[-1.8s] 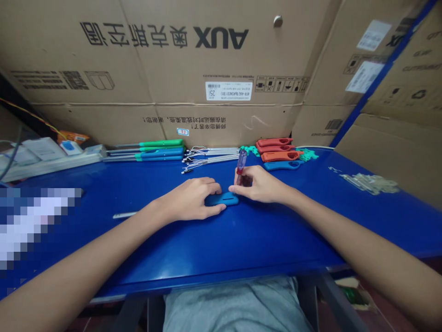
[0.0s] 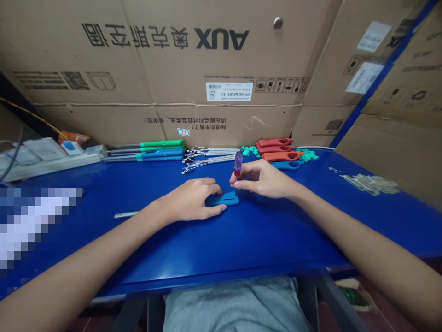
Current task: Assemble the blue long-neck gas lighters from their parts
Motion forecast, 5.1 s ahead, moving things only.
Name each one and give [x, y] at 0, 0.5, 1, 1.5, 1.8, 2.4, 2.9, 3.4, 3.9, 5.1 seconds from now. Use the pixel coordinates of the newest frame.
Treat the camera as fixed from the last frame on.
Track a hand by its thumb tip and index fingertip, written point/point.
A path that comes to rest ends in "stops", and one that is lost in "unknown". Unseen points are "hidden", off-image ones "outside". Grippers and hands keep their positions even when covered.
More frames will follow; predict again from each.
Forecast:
blue long-neck gas lighter: [215, 200] [216, 200] [216, 200] [213, 202] [207, 203] [215, 187] [217, 183] [219, 186] stops
small screwdriver with clear purple and red handle: [238, 171] [239, 170] [240, 171] [244, 166] [253, 166] [250, 187] hidden hidden hidden hidden
left hand: [225, 207]/[222, 197] [224, 207]/[222, 197] [224, 207]/[223, 196] [213, 216]/[214, 195] [195, 215]/[190, 202] [206, 189]/[209, 186] [212, 184]/[216, 178] [213, 186]/[215, 181] [213, 187]/[216, 180] [212, 189]/[213, 185]
right hand: [234, 186]/[233, 184] [230, 188]/[237, 184] [229, 188]/[239, 183] [231, 185]/[237, 181] [234, 178]/[236, 176] [247, 177]/[235, 180] [232, 197]/[216, 182] [237, 195]/[219, 186] stops

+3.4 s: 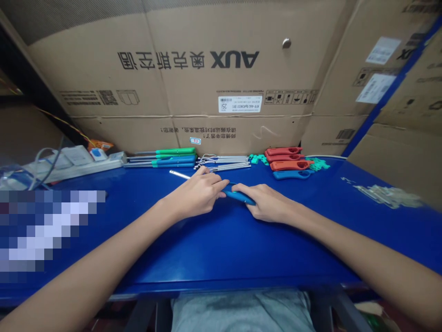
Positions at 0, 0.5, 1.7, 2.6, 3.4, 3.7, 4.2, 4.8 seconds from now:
blue long-neck gas lighter: [229, 193] [230, 193] [228, 195] [227, 186] [226, 187] [225, 183] [217, 189] [218, 187]
left hand: [223, 193]/[225, 188] [223, 194]/[226, 187] [222, 196]/[223, 192] [220, 187]/[225, 180] [226, 198]/[227, 180] [224, 192]/[225, 179] [210, 188]/[216, 188] [221, 194]/[223, 186]
right hand: [247, 202]/[229, 193] [246, 203]/[228, 194] [245, 204]/[228, 195] [237, 191]/[233, 187] [236, 182]/[238, 189] [239, 191]/[239, 179] [237, 193]/[239, 189] [236, 193]/[236, 189]

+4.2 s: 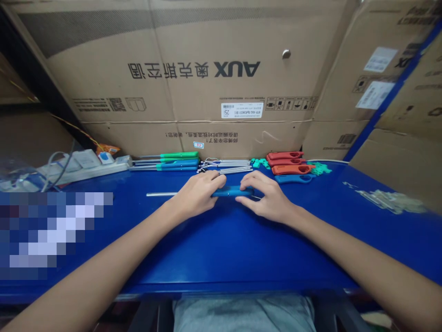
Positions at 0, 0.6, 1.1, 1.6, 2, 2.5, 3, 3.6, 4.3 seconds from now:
blue long-neck gas lighter: [221, 193] [222, 190] [178, 159] [181, 161] [181, 161] [181, 160] [181, 160] [173, 160] [173, 160]
small screwdriver with clear purple and red handle: hidden hidden hidden hidden hidden hidden hidden [250, 196] [298, 175]
left hand: [213, 191]/[219, 191] [224, 197]/[226, 189] [177, 163]/[176, 156] [177, 163]/[178, 160] [174, 163]/[179, 159] [174, 166]/[179, 158] [179, 167]/[180, 158] [212, 182]/[213, 178] [223, 196]/[223, 195]
right hand: [240, 197]/[241, 193] [239, 196]/[239, 192] [244, 191]/[242, 187] [244, 192]/[242, 189] [245, 193]/[241, 189] [245, 193]/[241, 190] [245, 192]/[242, 189] [255, 193]/[257, 196] [302, 186]/[303, 185]

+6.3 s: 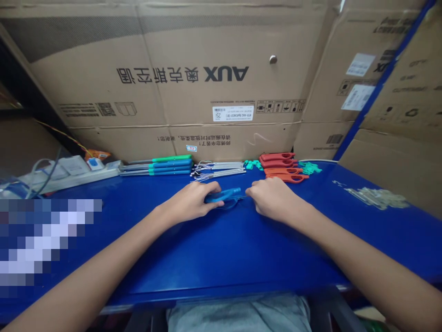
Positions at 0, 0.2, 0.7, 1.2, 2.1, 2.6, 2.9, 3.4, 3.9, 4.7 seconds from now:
small screwdriver with clear purple and red handle: [246, 195] [256, 188] [255, 184] [255, 187] [257, 187] hidden hidden hidden hidden hidden
blue lighter shell half: [224, 194] [215, 181] [225, 194] [236, 221] [234, 209] stops
left hand: [223, 203]/[218, 197] [219, 188]/[213, 190] [223, 183]/[215, 179] [223, 208]/[220, 209] [222, 205]/[224, 206] [222, 207]/[223, 204] [221, 207]/[221, 207] [220, 204]/[220, 205] [219, 208]/[218, 207] [219, 208]/[218, 207]
right hand: [257, 197]/[253, 199] [263, 189]/[259, 192] [261, 186]/[258, 188] [260, 189]/[256, 191] [261, 189]/[259, 190] [244, 202]/[241, 199] [242, 205]/[239, 203] stops

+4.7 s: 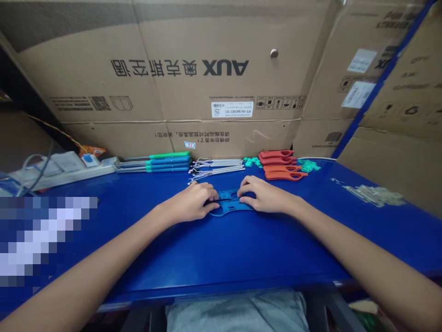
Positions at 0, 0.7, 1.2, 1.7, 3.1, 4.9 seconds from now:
left hand: [218, 205]/[216, 205] [217, 204]/[216, 204] [218, 205]/[218, 203] [223, 204]/[221, 202] [191, 165]/[191, 167] [197, 203]/[199, 201]
right hand: [240, 200]/[237, 200] [241, 199]/[237, 199] [240, 199]/[236, 197] [277, 163]/[272, 164] [311, 169]/[310, 169] [247, 189]/[242, 186]

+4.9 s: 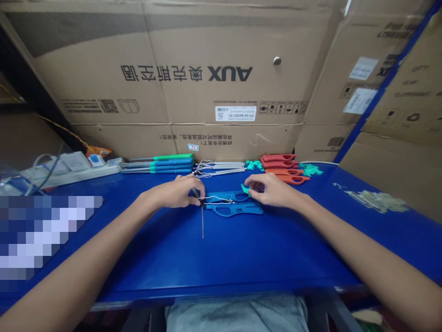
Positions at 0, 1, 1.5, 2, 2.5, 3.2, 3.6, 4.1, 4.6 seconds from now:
green plastic trigger piece: [245, 189] [239, 221] stops
igniter assembly with white wire and tube: [213, 200] [227, 180] [227, 181] [230, 178] [231, 177] [232, 179] [232, 180] stops
left hand: [200, 204]/[202, 203] [213, 174]/[213, 176] [218, 174]/[215, 173] [224, 183]/[216, 179] [222, 183]/[217, 183] [220, 183]/[216, 185] [220, 183]/[216, 189] [222, 196]/[218, 198] [218, 191]/[215, 188]
right hand: [250, 192]/[244, 188] [232, 203]/[236, 194] [229, 203]/[233, 193] [236, 192]/[241, 180] [240, 186]/[245, 176] [244, 184]/[246, 179] [244, 185]/[249, 183] [240, 190]/[248, 186] [239, 188]/[243, 180]

